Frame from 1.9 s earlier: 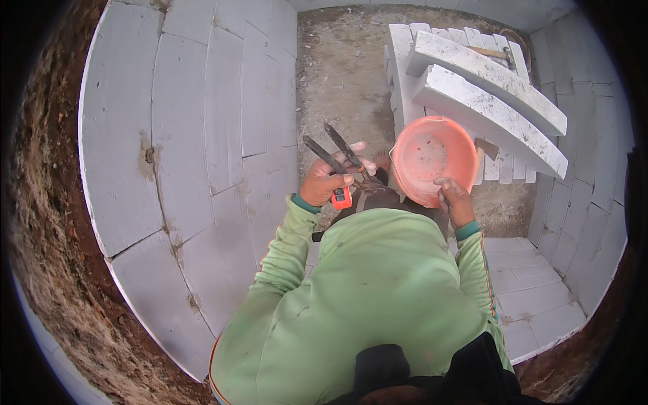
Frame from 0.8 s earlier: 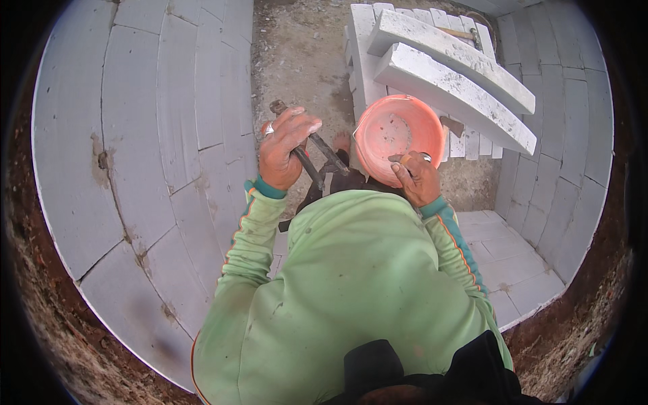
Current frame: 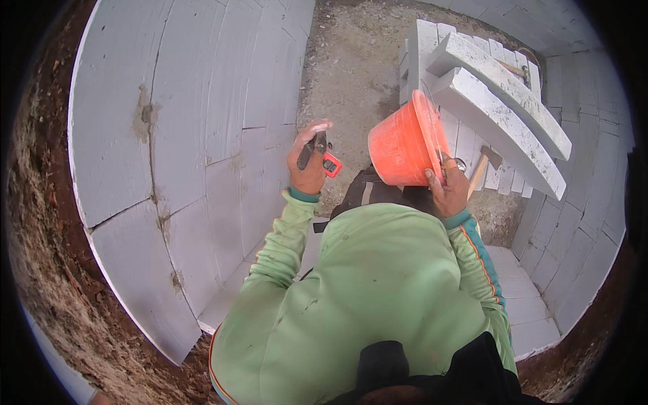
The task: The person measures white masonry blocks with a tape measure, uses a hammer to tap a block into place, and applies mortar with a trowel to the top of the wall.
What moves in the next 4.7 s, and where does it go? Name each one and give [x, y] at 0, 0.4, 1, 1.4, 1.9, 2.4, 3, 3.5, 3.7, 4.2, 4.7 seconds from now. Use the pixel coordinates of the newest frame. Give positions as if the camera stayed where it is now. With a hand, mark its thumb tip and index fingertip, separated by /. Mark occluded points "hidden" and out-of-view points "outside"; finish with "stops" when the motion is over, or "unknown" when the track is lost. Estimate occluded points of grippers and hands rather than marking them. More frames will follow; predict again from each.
orange plastic bucket: [407, 142] [466, 74] [583, 108] [584, 101] [594, 116] [572, 117] [467, 147] [467, 155] stops
black-handled pincers: [313, 148] [282, 147] [291, 151] [295, 137] [305, 125] [315, 121] [322, 116] [355, 116] [387, 119] [415, 130] [424, 140]
orange tape measure: [330, 164] [288, 184] [284, 184] [291, 178] [299, 173] [309, 165] [323, 152] [352, 159] [383, 166] [376, 142] [396, 143]
left hand: [320, 142]/[322, 129] [281, 150]/[281, 132] [273, 154]/[276, 139] [279, 143]/[283, 121] [289, 131]/[300, 106] [294, 127]/[305, 102] [302, 120]/[313, 99] [335, 116]/[348, 94] [371, 116]/[382, 96] [384, 111]/[381, 90] [402, 118]/[398, 99]
right hand: [434, 171]/[439, 157] [498, 111]/[489, 91] [567, 123]/[557, 102] [572, 132]/[566, 122] [576, 142]/[572, 131] [583, 158]/[576, 144] [453, 197]/[457, 190] [448, 173]/[461, 164] [418, 157]/[426, 131] [443, 164]/[434, 162] [453, 167]/[435, 174]

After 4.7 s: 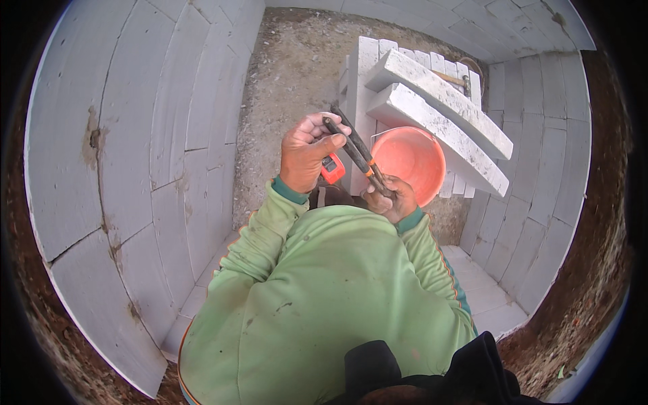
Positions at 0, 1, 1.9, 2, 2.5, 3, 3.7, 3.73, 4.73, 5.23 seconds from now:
orange plastic bucket: [407, 166] [407, 166] [407, 166] [407, 166] [407, 166] [396, 168] stops
black-handled pincers: [361, 157] [368, 158] [369, 164] [371, 166] [429, 178] [406, 158] [393, 154] [394, 153] [379, 159] [379, 159]
orange tape measure: [331, 168] [334, 164] [322, 182] [322, 185] [326, 181] [380, 178] stops
left hand: [339, 138]/[336, 119] [329, 122]/[342, 121] [337, 151]/[345, 156] [338, 154]/[348, 158] [343, 156]/[347, 161] [386, 174]/[387, 148] [361, 155]/[360, 141] [362, 155]/[361, 141] [375, 184]/[384, 157] [377, 166]/[395, 141]
right hand: [391, 180]/[374, 188] [385, 188]/[377, 185] [373, 182]/[380, 157] [372, 179]/[377, 160] [450, 160]/[443, 166] [417, 157]/[416, 154] [393, 157]/[396, 152] [395, 157]/[398, 152] [419, 199]/[423, 198] [407, 200]/[413, 204]

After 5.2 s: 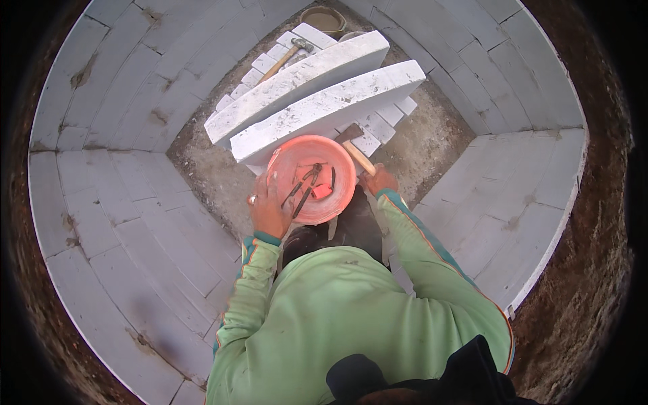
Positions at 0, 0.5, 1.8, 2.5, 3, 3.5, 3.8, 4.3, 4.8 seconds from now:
orange plastic bucket: [311, 179] [332, 176] stops
wooden-handled hatchet: [356, 152] [431, 121] [401, 76] [397, 78] [403, 72] [404, 82] [406, 85] [405, 72] [401, 76]
left hand: [289, 201]/[275, 173] [330, 137]/[321, 99] [336, 119]/[330, 88] stops
right hand: [367, 176]/[377, 171] [423, 146]/[426, 142] [401, 94]/[405, 89] [395, 97]/[400, 92] [397, 97]/[402, 94] [404, 99]/[409, 97] [409, 101]/[412, 98] [401, 97]/[407, 93] [401, 92]/[407, 90]

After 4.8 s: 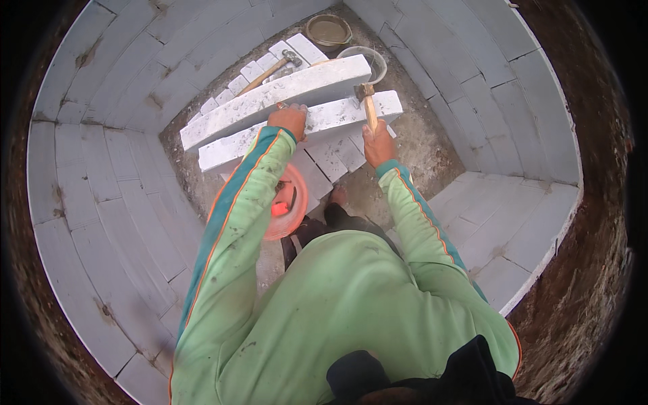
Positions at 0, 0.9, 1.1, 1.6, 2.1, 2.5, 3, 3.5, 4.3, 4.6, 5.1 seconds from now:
wooden-handled hatchet: [370, 106] [382, 118] [386, 118] [377, 122] [384, 123] [367, 116] [375, 95] [368, 104] [369, 123] [373, 119] [378, 113]
right hand: [368, 124]/[376, 121] [375, 138]/[383, 134] [374, 142]/[382, 138] [372, 143]/[380, 138] [370, 143]/[378, 138] [368, 134]/[375, 131] [366, 123]/[374, 118] [363, 127]/[371, 125] [371, 142]/[379, 137] stops

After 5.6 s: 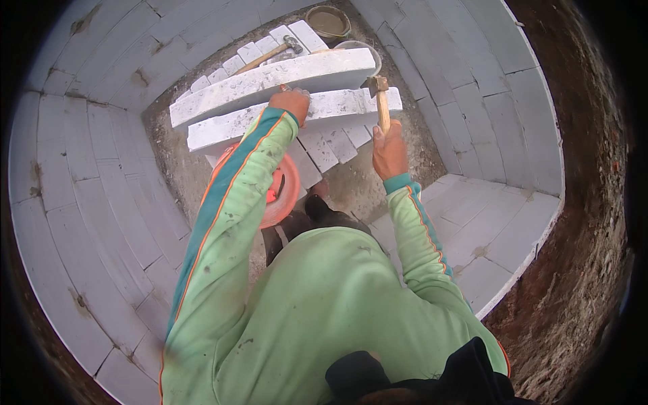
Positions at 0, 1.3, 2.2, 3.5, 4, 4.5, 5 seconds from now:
wooden-handled hatchet: [382, 103] [383, 100] [372, 102] [374, 102] [380, 105] [387, 119] [386, 108]

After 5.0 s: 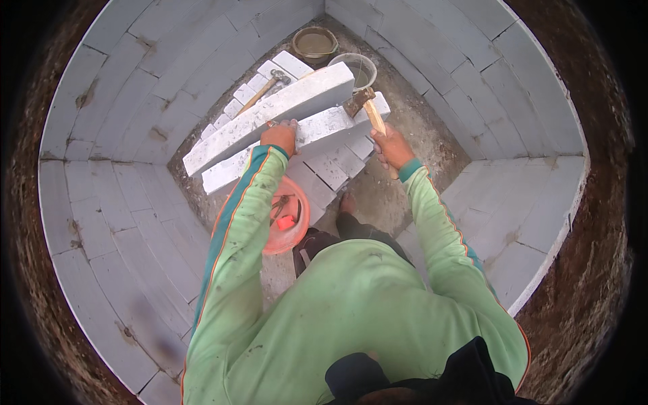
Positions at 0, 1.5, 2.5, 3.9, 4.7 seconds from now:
wooden-handled hatchet: [373, 115] [387, 125] [366, 113] [362, 116] [361, 116]
left hand: [297, 154]/[292, 121] [358, 219]/[357, 192] [258, 283]/[245, 283] [280, 277]/[284, 276] [292, 275]/[291, 276]
right hand: [373, 131]/[375, 134] [388, 153]/[393, 149] [361, 139]/[369, 138] [361, 140]/[370, 137] [365, 135]/[373, 129]

